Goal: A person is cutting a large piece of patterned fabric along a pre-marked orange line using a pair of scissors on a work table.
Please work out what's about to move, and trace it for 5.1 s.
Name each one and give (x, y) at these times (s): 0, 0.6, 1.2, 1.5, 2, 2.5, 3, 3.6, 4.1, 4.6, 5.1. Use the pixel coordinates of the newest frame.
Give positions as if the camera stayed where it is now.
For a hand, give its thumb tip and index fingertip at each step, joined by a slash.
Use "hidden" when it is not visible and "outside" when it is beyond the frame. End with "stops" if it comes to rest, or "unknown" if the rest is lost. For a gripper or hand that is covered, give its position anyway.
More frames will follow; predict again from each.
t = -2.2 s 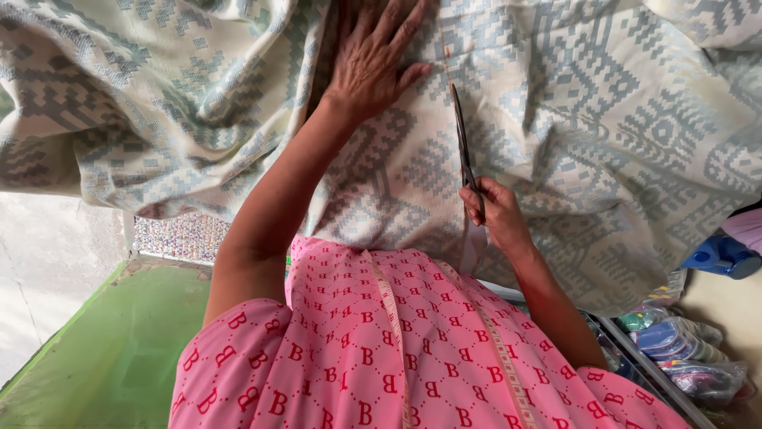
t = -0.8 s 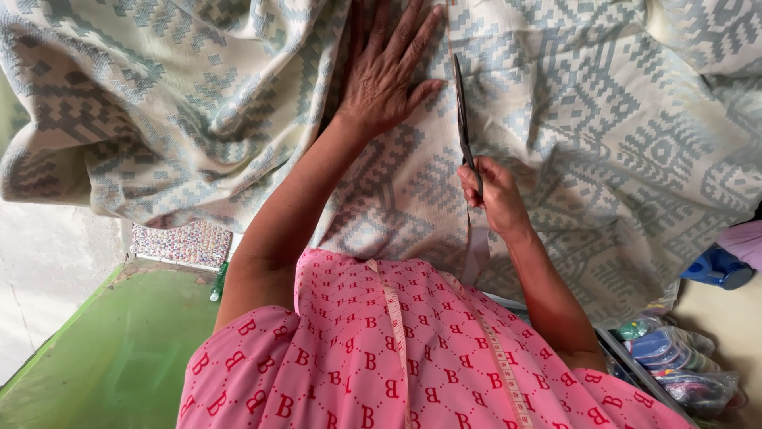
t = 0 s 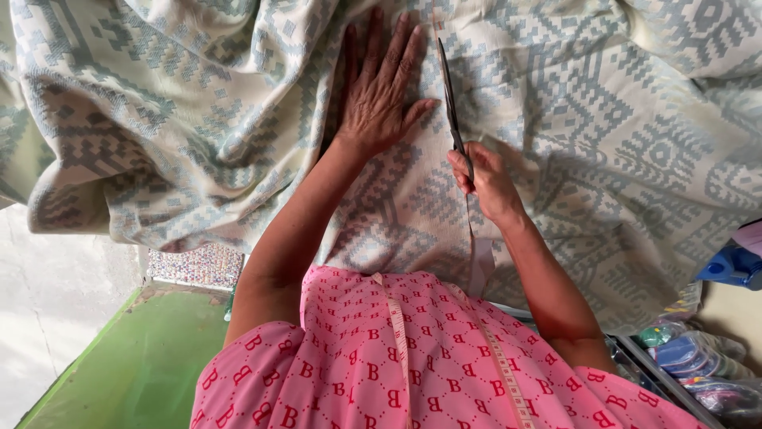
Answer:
black metal scissors: (454, 119) (448, 102) (457, 140) (588, 149) (637, 178) (578, 224) (480, 241) (459, 205) (457, 202) (457, 204) (455, 191)
white and grey-blue patterned fabric: (432, 145) (426, 144) (431, 155) (442, 179) (427, 156) (434, 197) (434, 197) (425, 193) stops
left hand: (440, 104)/(419, 31) (440, 103)/(417, 28) (439, 110)/(419, 36) (454, 157)/(436, 90) (440, 232)/(436, 188) (436, 178)/(419, 115) (438, 185)/(412, 106) (431, 185)/(413, 108) (433, 185)/(415, 108) (433, 182)/(424, 114) (433, 183)/(422, 112)
right hand: (450, 157)/(460, 171) (444, 137)/(458, 155) (454, 185)/(470, 194) (559, 178)/(573, 181) (609, 208)/(626, 206) (556, 251)/(555, 248) (483, 274)/(491, 280) (464, 235)/(477, 249) (459, 235)/(470, 248) (456, 236)/(460, 243) (455, 222)/(469, 235)

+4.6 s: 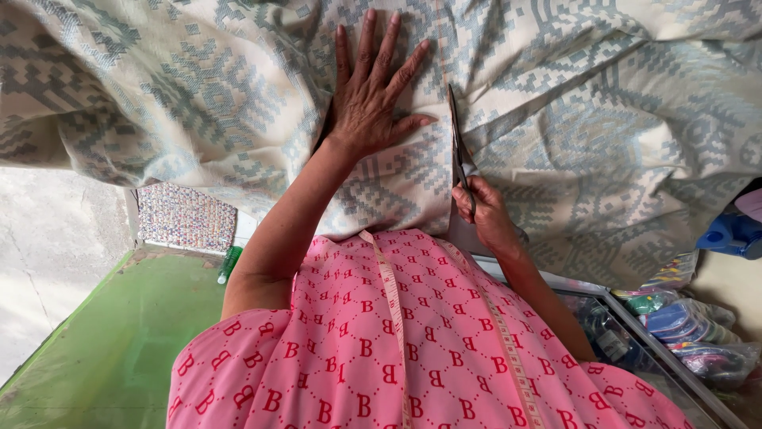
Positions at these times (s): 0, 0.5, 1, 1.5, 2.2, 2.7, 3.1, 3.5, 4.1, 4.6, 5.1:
black metal scissors: (458, 155) (457, 138) (457, 137) (452, 120) (455, 134) (451, 120) (451, 113) (447, 102) (441, 78) (441, 82) (438, 61)
white and grey-blue patterned fabric: (426, 137) (424, 138) (423, 136) (418, 135) (414, 116) (410, 112) (409, 111) (407, 111) (401, 110) (400, 108) (394, 107)
left hand: (433, 126)/(425, 44) (432, 126)/(422, 41) (432, 126)/(420, 38) (431, 123)/(416, 35) (427, 79)/outside (422, 84)/outside (422, 83)/outside (422, 84)/outside (420, 83)/outside (420, 82)/outside (417, 80)/outside
right hand: (456, 191)/(460, 199) (456, 174)/(471, 188) (454, 172)/(466, 184) (446, 160)/(453, 170) (454, 172)/(463, 182) (449, 160)/(455, 168) (450, 153)/(461, 166) (443, 143)/(454, 154) (438, 119)/(453, 134) (439, 125)/(445, 134) (433, 104)/(443, 118)

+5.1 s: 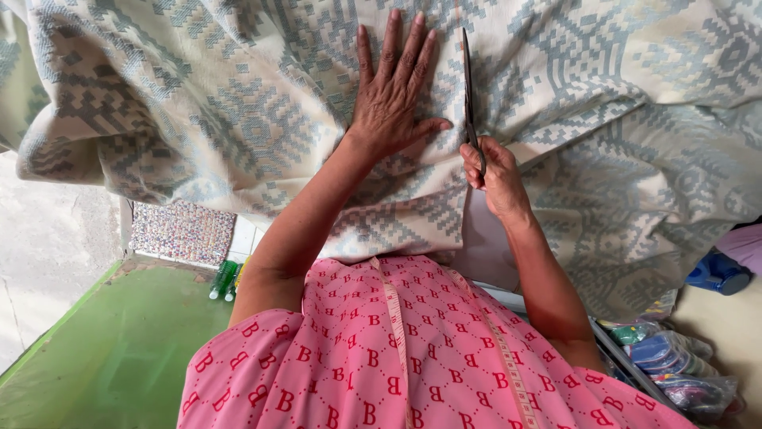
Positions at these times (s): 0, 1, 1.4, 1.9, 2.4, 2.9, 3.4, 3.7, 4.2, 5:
black metal scissors: (470, 111) (467, 89) (467, 87) (465, 74) (462, 44) (462, 27) (461, 25) (473, 67) (644, 39) (609, 132)
white and grey-blue patterned fabric: (431, 151) (426, 126) (426, 124) (423, 120) (422, 116) (424, 112) (423, 113) (431, 114) (432, 104) (433, 115)
left hand: (458, 131)/(435, 33) (453, 62)/outside (452, 62)/outside (454, 62)/outside (453, 62)/outside (453, 62)/outside (452, 62)/outside (452, 61)/outside (394, 5)/outside (416, 91)/(381, 14)
right hand: (463, 149)/(471, 161) (461, 128)/(470, 144) (463, 125)/(470, 138) (456, 116)/(462, 125) (455, 88)/(469, 103) (458, 68)/(471, 87) (455, 67)/(455, 77) (483, 123)/(483, 138) (611, 77)/(640, 60) (603, 171)/(612, 157)

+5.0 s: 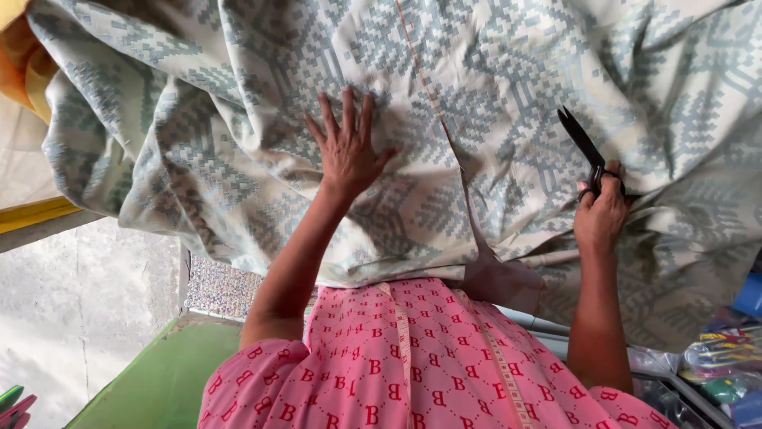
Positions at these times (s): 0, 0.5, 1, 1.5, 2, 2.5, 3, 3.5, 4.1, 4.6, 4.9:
black metal scissors: (592, 157) (595, 158) (534, 174) (500, 188) (469, 199) (449, 160) (446, 159) (446, 160) (438, 143) (431, 129) (432, 131)
white and grey-blue patterned fabric: (423, 161) (424, 144) (433, 136) (425, 142) (423, 150) (416, 148) (414, 147) (413, 146) (409, 146) stops
left hand: (401, 142)/(366, 91) (408, 6)/outside (435, 142)/(402, 78) (432, 154)/(402, 91) (431, 167)/(404, 102) (429, 165)/(400, 102) stops
right hand: (596, 193)/(600, 179) (596, 192)/(602, 176) (525, 203)/(523, 209) (493, 218)/(496, 224) (487, 229)/(493, 239) (458, 188)/(468, 201) (451, 186)/(461, 199) (447, 192)/(453, 201) (439, 175)/(446, 185) (431, 158)/(448, 174) (431, 164)/(440, 173)

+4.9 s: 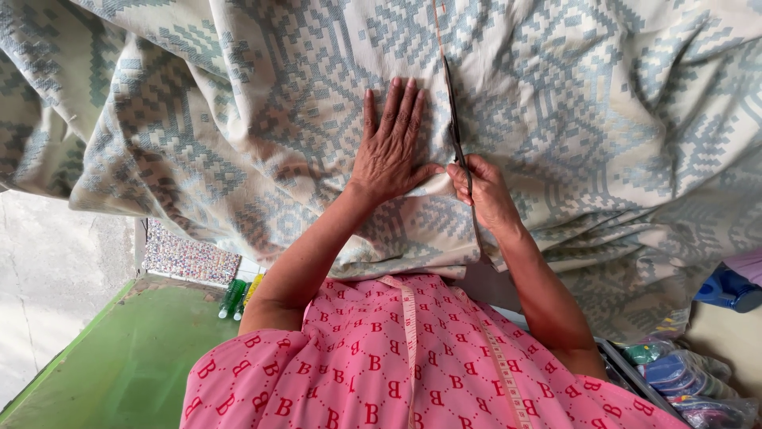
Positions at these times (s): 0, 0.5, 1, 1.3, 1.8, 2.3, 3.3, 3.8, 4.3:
black metal scissors: (456, 131) (453, 111) (453, 107) (452, 85) (450, 75) (449, 67) (443, 38) (441, 19) outside
white and grey-blue patterned fabric: (431, 145) (414, 135) (412, 120) (413, 117) (414, 116) (410, 109) (399, 93) (395, 90) (393, 88)
left hand: (449, 172)/(423, 92) (434, 76)/outside (434, 72)/outside (433, 71)/outside (434, 70)/outside (434, 69)/outside outside outside outside
right hand: (450, 169)/(459, 180) (450, 147)/(465, 164) (448, 145)/(460, 159) (445, 120)/(462, 139) (444, 111)/(458, 126) (439, 108)/(445, 115) (436, 84)/(442, 96) (431, 62)/(440, 75) (433, 28)/(445, 50)

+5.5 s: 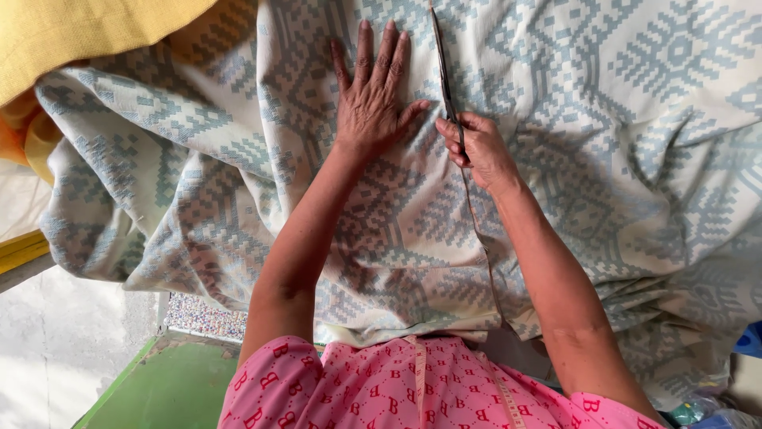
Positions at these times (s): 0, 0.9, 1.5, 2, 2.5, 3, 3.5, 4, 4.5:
black metal scissors: (448, 95) (611, 153) (495, 291) (473, 331) (474, 334) (475, 335) (474, 331) stops
white and grey-blue patterned fabric: (417, 188) (431, 203) (435, 301) (440, 348) (449, 354) (449, 354) (449, 354) (449, 345) (447, 352)
left hand: (434, 106)/(406, 34) (401, 120)/(367, 59) (428, 250)/(399, 220) (444, 326)/(421, 290) (456, 335)/(435, 308) (457, 337)/(436, 310) (459, 338)/(435, 311) (451, 324)/(432, 290) (449, 331)/(433, 303)
right hand: (439, 125)/(442, 131) (606, 190)/(617, 179) (500, 316)/(500, 324) (483, 345)/(493, 354) (476, 348)/(483, 350) (478, 347)/(482, 351) (473, 345)/(481, 346) (475, 341)/(482, 345) (468, 340)/(477, 341)

